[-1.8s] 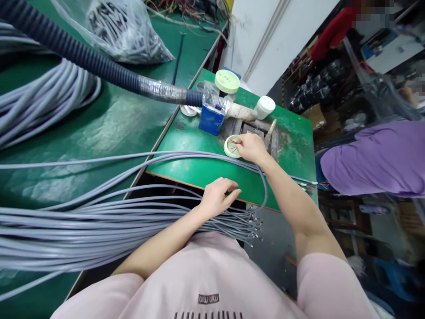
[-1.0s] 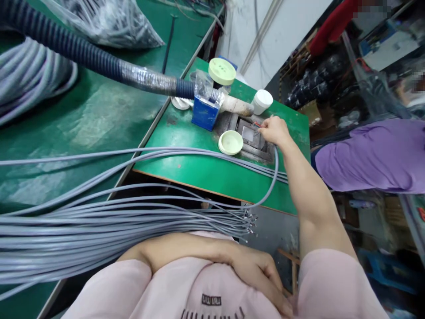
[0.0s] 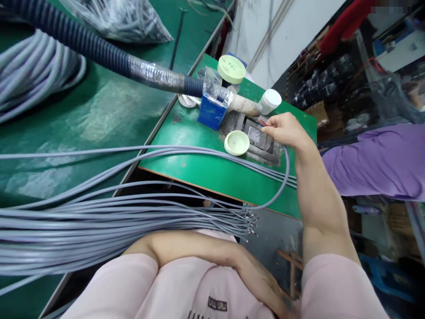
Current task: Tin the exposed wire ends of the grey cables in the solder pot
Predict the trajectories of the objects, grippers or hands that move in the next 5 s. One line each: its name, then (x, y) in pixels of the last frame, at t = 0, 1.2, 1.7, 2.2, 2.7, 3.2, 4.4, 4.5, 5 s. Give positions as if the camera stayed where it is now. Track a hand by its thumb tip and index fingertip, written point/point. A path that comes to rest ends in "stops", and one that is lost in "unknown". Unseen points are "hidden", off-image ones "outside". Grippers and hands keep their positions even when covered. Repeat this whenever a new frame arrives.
grey cable: (166, 183) (167, 182) (168, 183) (169, 183) (168, 191) stops
right hand: (264, 130)/(266, 135) (268, 132)/(270, 135) (264, 133)/(266, 134) (267, 133)/(270, 137) (252, 183)/(251, 190) (251, 203)/(251, 182) (254, 192)/(256, 197) (264, 185)/(264, 193) (237, 196)/(232, 193)

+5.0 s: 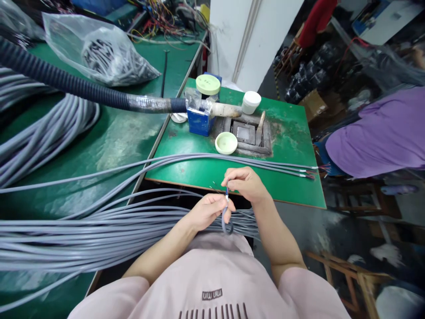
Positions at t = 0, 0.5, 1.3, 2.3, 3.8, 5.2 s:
grey cable: (166, 190) (166, 189) (166, 189) (159, 191) (155, 191) (159, 190)
left hand: (227, 200)/(233, 211) (225, 192)/(230, 204) (222, 196)/(227, 209) (234, 188)/(237, 193) (223, 180)/(229, 180) (224, 194)/(224, 182)
right hand: (225, 185)/(222, 184) (230, 170)/(236, 177) (222, 180)/(226, 181) (240, 189)/(235, 187) (234, 194)/(225, 193) (229, 130)/(227, 133)

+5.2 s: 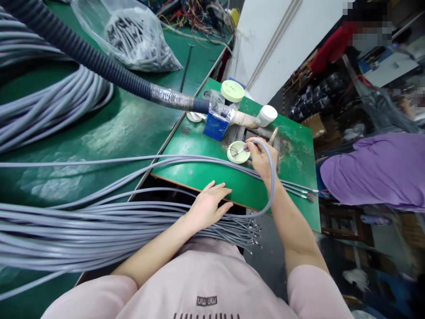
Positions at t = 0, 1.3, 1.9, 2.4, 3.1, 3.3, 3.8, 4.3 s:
grey cable: (166, 190) (173, 191) (173, 190) (175, 193) (178, 194) (179, 195) (177, 194) (173, 193)
left hand: (231, 204)/(233, 192) (232, 202)/(233, 190) (242, 196)/(246, 191) (254, 212)/(252, 218) (252, 207)/(247, 218) (251, 211)/(245, 214) (250, 204)/(243, 210) (247, 200)/(240, 203)
right hand: (249, 142)/(245, 143) (274, 130)/(270, 133) (254, 213)/(254, 206) (250, 221)/(244, 223) (246, 225)/(240, 231) (250, 223)/(242, 226) (250, 222)/(243, 226) (247, 220)/(240, 224)

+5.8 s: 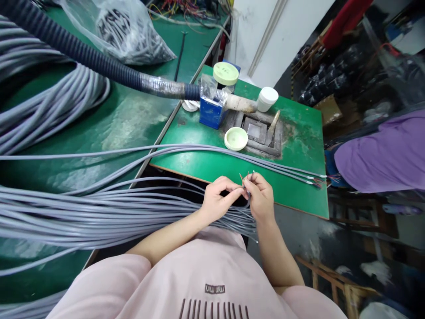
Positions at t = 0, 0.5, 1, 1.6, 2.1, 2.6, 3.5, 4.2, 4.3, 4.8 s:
grey cable: (166, 179) (179, 180) (180, 181) (180, 181) (180, 177) (177, 181) (181, 182) (201, 190) (204, 193) (197, 189)
left hand: (244, 189)/(242, 193) (241, 183)/(242, 184) (240, 185)/(242, 184) (240, 185)/(242, 183) (240, 184)/(241, 183) (240, 185)/(241, 184) (258, 262)/(275, 240) (265, 256)/(278, 244) (269, 253)/(284, 239) (270, 259)/(287, 251)
right hand: (244, 179)/(245, 184) (276, 137)/(280, 142) (264, 131)/(264, 134) (262, 130)/(263, 132) (269, 154)/(269, 155) (264, 175)/(268, 161) (266, 171)/(270, 159) (310, 137)/(311, 128) (311, 145)/(311, 134) (387, 145)/(362, 116)

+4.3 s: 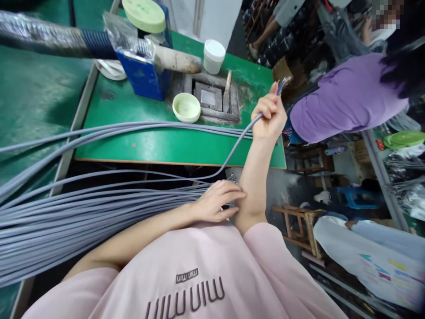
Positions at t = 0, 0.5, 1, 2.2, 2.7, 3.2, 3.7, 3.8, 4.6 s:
grey cable: (159, 175) (155, 174) (149, 174) hidden hidden hidden hidden hidden hidden
grey cable: (136, 128) (136, 128) (136, 128) (146, 131) (161, 146) (156, 150) (146, 158) (145, 161) (154, 177)
grey cable: hidden hidden hidden (145, 127) (145, 127) (167, 146) (149, 156) (147, 156) (145, 161)
left hand: (238, 210)/(248, 193) (238, 214)/(250, 202) (244, 214)/(255, 205) (230, 139)/(227, 136) (237, 167)/(239, 161) (214, 169)/(213, 147) (194, 146)/(193, 142) (193, 140)/(192, 139) (205, 180)/(207, 177)
right hand: (255, 96)/(254, 84) (314, 83)/(293, 56) (316, 100)/(294, 74) (245, 157)/(239, 151) (292, 147)/(281, 147) (312, 159)/(298, 154) (283, 148)/(282, 145) (272, 148)/(277, 143) (307, 142)/(296, 132)

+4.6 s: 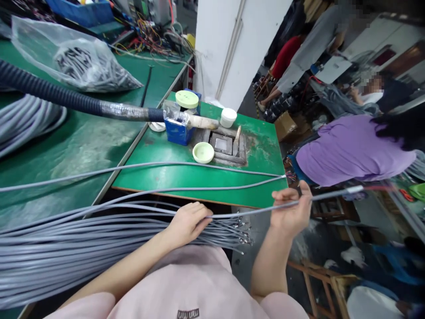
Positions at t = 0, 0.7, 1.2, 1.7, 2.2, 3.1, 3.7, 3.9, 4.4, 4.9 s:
grey cable: (169, 212) (155, 211) (145, 212) (149, 209) (153, 214) (148, 214) (147, 204) (146, 205) (145, 203) (147, 206)
left hand: (211, 218)/(213, 216) (222, 204)/(219, 211) (221, 200)/(222, 198) (219, 187)/(216, 191) (222, 196)/(218, 201) (213, 187)/(212, 190) (207, 187)/(209, 189) stops
right hand: (304, 194)/(294, 183) (222, 219)/(215, 221) (230, 206)/(223, 215) (231, 202)/(225, 211) (223, 199)/(217, 196) (222, 186)/(215, 186) (206, 150)/(209, 154) (204, 151)/(208, 154) (216, 142)/(219, 147) (227, 144)/(229, 146)

